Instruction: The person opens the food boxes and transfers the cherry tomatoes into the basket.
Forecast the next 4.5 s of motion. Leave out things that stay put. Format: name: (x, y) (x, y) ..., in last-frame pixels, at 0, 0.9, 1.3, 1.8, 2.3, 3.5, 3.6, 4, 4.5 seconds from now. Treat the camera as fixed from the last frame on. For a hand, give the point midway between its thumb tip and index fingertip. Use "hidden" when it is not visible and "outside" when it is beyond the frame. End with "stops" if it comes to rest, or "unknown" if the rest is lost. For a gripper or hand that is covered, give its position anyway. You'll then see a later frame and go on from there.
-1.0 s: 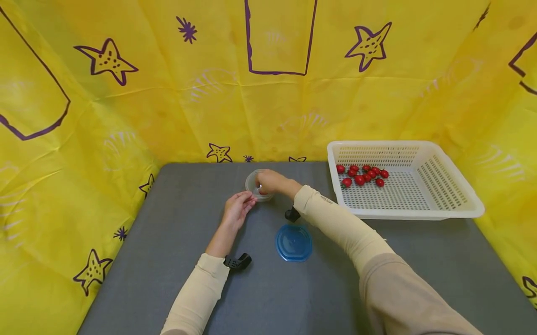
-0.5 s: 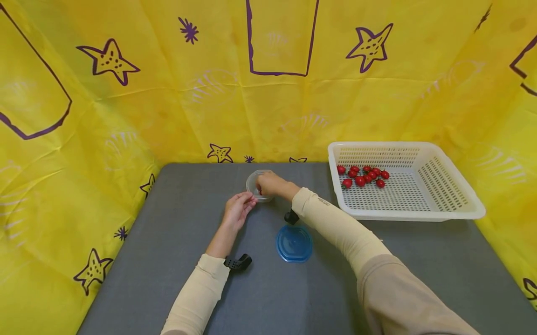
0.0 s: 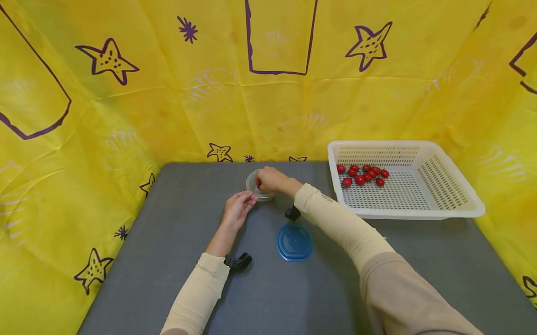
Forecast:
red cherry tomato: (258, 183) (274, 156) (296, 147) (328, 140) (358, 137) (395, 176) (396, 177) (395, 182) (396, 183)
right hand: (256, 187) (270, 159) (292, 150) (327, 139) (357, 138) (396, 174) (396, 175) (394, 182) unknown

